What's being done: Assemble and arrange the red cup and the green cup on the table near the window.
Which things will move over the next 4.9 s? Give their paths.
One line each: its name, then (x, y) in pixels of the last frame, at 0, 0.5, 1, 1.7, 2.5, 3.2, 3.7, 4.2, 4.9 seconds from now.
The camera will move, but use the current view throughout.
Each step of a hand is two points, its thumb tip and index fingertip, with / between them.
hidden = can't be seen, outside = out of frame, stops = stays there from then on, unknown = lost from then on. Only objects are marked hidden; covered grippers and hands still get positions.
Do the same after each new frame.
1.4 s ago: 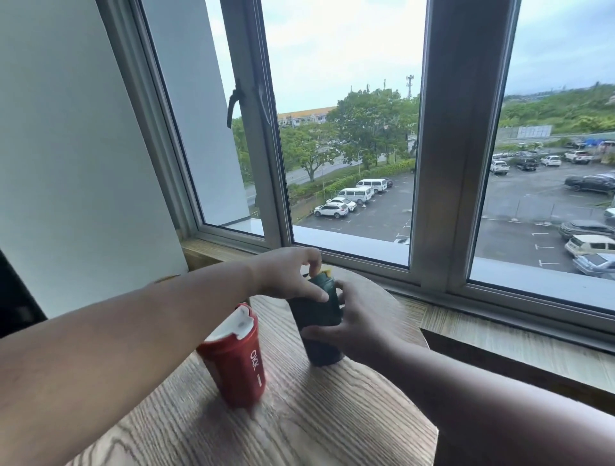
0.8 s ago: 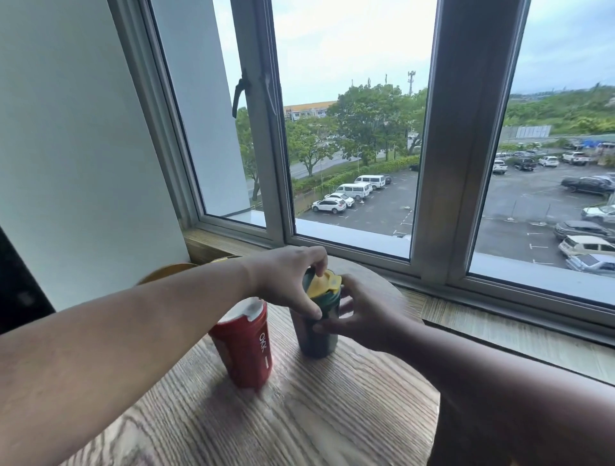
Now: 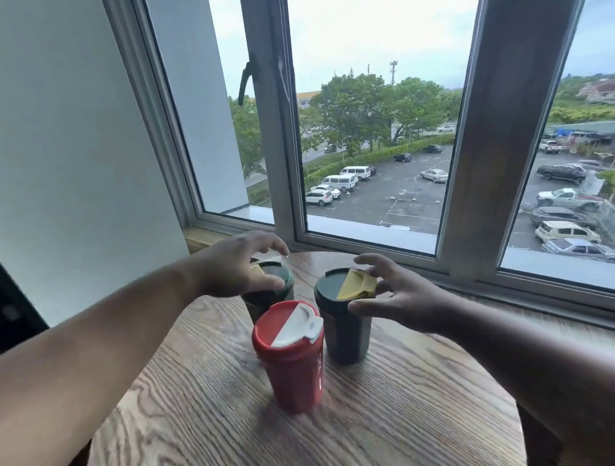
green cup with yellow lid flap: (346, 315) (321, 306) (320, 303) (323, 303) (303, 305) (276, 299) (274, 296) (268, 294) (268, 294)
green cup with yellow lid flap: (267, 297) (267, 296) (270, 297) (275, 296) (268, 299) (261, 304) (265, 304) (255, 307) (255, 307)
left hand: (286, 286)/(292, 255) (272, 314)/(289, 247) (278, 301)/(280, 244) (273, 312)/(287, 246) (278, 307)/(279, 244) (272, 307)/(280, 248) (275, 306)/(278, 248) (264, 300)/(277, 248) (274, 372)/(319, 276)
right hand: (348, 315)/(350, 260) (336, 323)/(335, 261) (327, 301)/(336, 264) (339, 302)/(342, 272) (329, 295)/(346, 263) (340, 293)/(348, 265) (336, 291)/(345, 264) (337, 277)/(354, 256) (296, 337)/(315, 318)

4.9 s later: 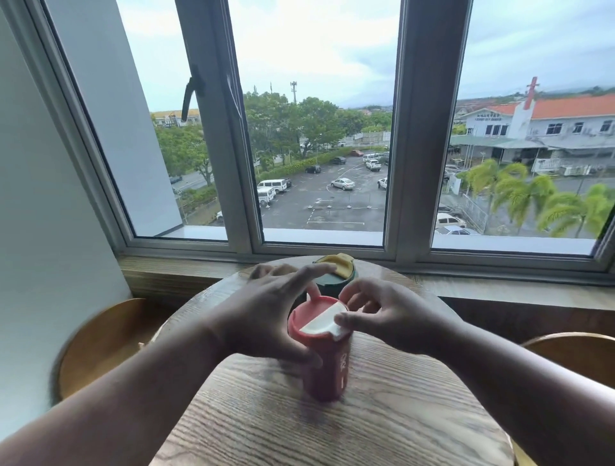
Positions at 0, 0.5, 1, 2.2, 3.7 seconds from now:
left hand: (316, 361)/(340, 266) (311, 355)/(339, 259) (308, 348)/(337, 258) (309, 345)/(309, 261) (276, 295)/(269, 260)
right hand: (332, 323)/(338, 305) (327, 356)/(327, 308) (324, 351)/(330, 302) (330, 353)/(330, 303) (345, 277)/(345, 257)

